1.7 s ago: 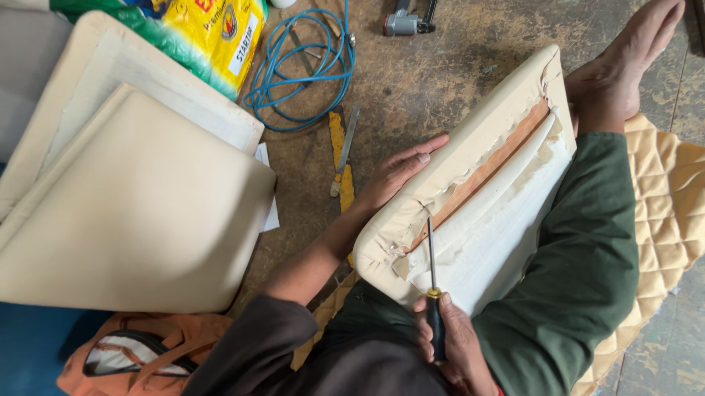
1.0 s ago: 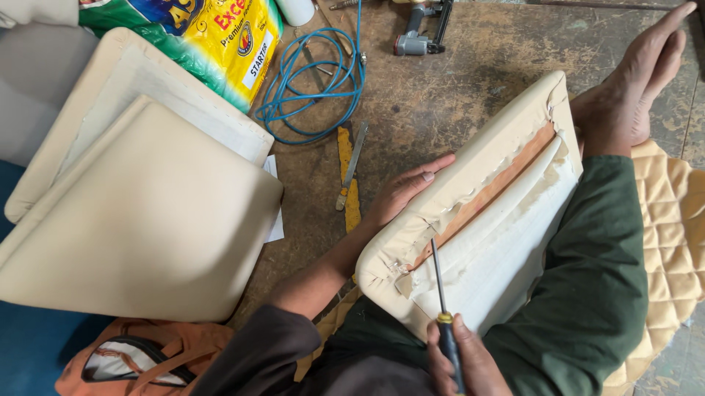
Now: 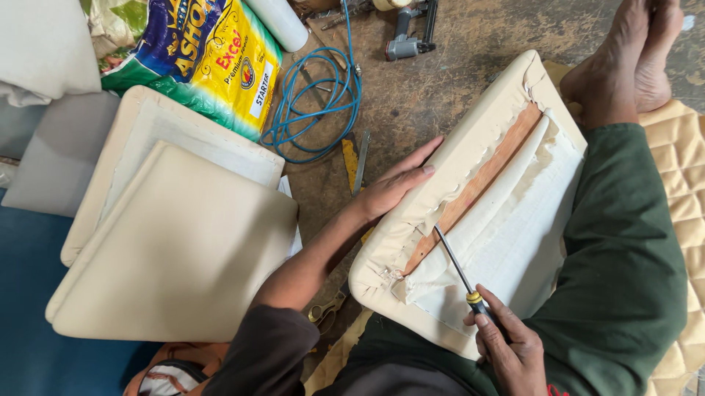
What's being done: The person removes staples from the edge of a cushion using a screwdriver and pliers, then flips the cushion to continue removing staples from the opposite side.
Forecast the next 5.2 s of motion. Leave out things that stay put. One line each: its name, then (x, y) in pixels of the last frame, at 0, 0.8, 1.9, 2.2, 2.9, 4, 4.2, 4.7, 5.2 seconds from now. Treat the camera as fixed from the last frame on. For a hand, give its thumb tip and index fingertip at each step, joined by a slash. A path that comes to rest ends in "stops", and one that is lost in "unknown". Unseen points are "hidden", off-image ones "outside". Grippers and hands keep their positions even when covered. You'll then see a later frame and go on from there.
black and yellow screwdriver: (475, 298) (466, 297) (440, 293) (459, 282) (431, 302) (439, 303) (452, 301) (483, 295) (490, 296)
cream cushion with exposed wooden backing: (474, 209) (468, 201) (476, 189) (474, 189) (466, 200) (459, 206) (463, 209) (489, 205) (480, 199)
left hand: (430, 169)/(442, 139) (417, 160)/(435, 135) (425, 154)/(444, 128) (425, 152)/(443, 127) (422, 160)/(441, 136) (391, 225)/(413, 163) (398, 216)/(422, 152) (452, 187)/(480, 124) (440, 137)/(454, 111)
right hand: (480, 319)/(481, 288) (466, 317)/(468, 289) (443, 301)/(423, 297) (449, 290)/(438, 303) (446, 300)/(428, 327) (452, 307)/(426, 320) (460, 310)/(443, 302) (489, 319)/(493, 287) (493, 316)/(488, 287)

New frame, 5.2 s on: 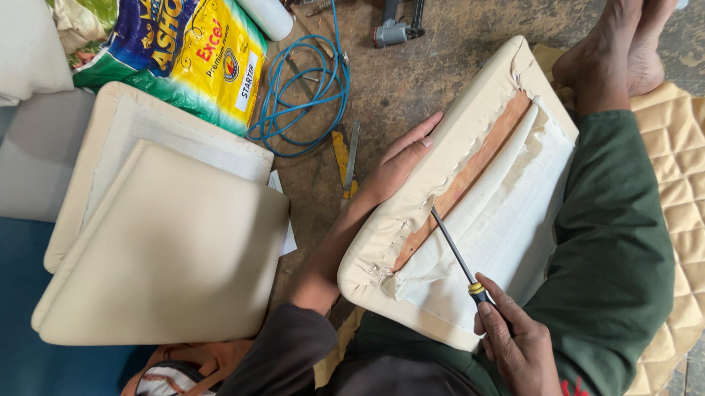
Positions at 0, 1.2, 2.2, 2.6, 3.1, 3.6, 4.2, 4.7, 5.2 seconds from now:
black and yellow screwdriver: (477, 289) (461, 292) (422, 296) (453, 298) (461, 282) (461, 293) (491, 284) (479, 285) (445, 271)
cream cushion with exposed wooden backing: (465, 198) (451, 199) (451, 194) (450, 203) (456, 204) (456, 204) (455, 199) (455, 199) (448, 192)
left hand: (426, 140)/(439, 116) (414, 149)/(425, 127) (416, 151)/(427, 128) (425, 153)/(432, 123) (430, 154)/(438, 123) (433, 161)/(440, 125) (421, 150)/(432, 126) stops
right hand: (480, 308)/(475, 282) (466, 302)/(459, 284) (438, 295)/(424, 330) (449, 313)/(443, 299) (465, 303)/(467, 270) (464, 310)/(466, 280) (498, 308)/(490, 277) (483, 297)/(474, 272) (458, 281)/(431, 269)

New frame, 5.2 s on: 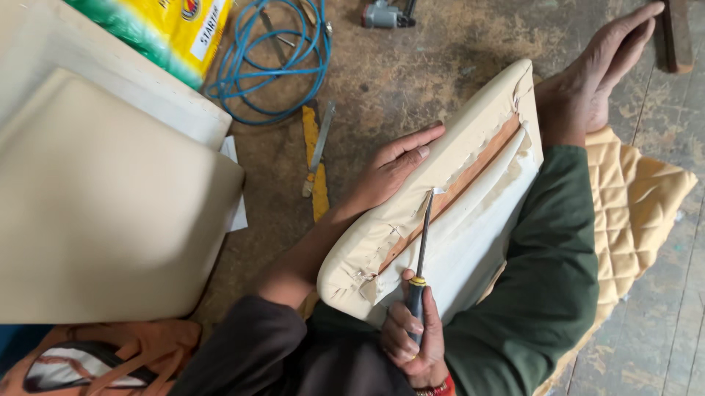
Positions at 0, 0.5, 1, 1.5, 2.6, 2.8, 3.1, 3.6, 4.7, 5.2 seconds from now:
black and yellow screwdriver: (418, 283) (442, 279) (457, 284) (456, 272) (461, 266) (478, 262) (464, 271) (443, 281) (435, 286) (460, 267)
cream cushion with exposed wooden backing: (441, 207) (430, 217) (436, 215) (442, 206) (445, 204) (452, 204) (458, 216) (461, 226) (444, 216) (450, 224)
left hand: (421, 155)/(439, 138) (421, 164)/(431, 137) (420, 162)/(435, 136) (417, 153)/(434, 131) (420, 152)/(437, 131) (431, 156)/(449, 133) (438, 153)/(455, 134) (445, 160)/(461, 140) (429, 164)/(446, 141) (433, 167)/(453, 154)
right hand: (427, 295)/(404, 278) (443, 301)/(444, 276) (464, 301)/(461, 279) (459, 282)/(442, 272) (462, 279)/(460, 261) (473, 278)/(476, 259) (466, 282)/(448, 278) (453, 280)/(432, 300) (433, 289)/(422, 294) (461, 276)/(450, 283)

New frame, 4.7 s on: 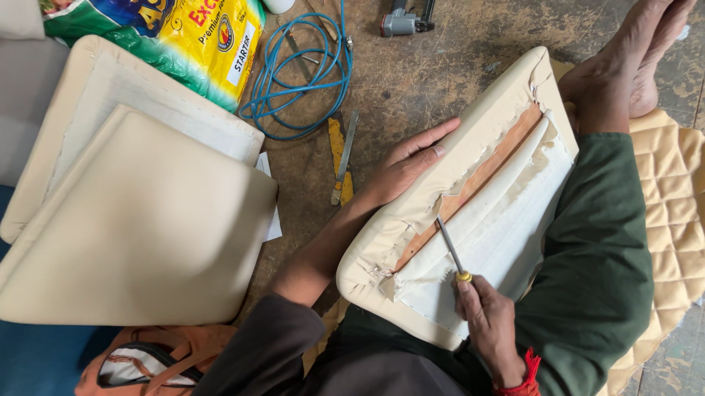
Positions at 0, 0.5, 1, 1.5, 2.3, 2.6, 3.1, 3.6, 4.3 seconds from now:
black and yellow screwdriver: (464, 277) (488, 255) (445, 266) (461, 243) (540, 222) (467, 235) (542, 222) (486, 213) (481, 209)
cream cushion with exposed wooden backing: (465, 202) (472, 210) (489, 187) (484, 195) (479, 202) (488, 198) (482, 213) (498, 210) (479, 212)
left hand: (442, 149)/(459, 122) (447, 152)/(468, 135) (447, 155)/(470, 132) (446, 168)/(476, 141) (440, 166)/(473, 137) (452, 163)/(484, 126) (483, 154)/(500, 116) (489, 150)/(513, 116) (506, 129)/(518, 96)
right hand: (462, 280)/(452, 286) (490, 265)/(480, 273) (449, 273)/(428, 281) (477, 238)/(455, 245) (527, 214)/(506, 216) (472, 241)/(453, 243) (550, 207)/(537, 209) (491, 216)/(474, 219) (487, 215)/(471, 218)

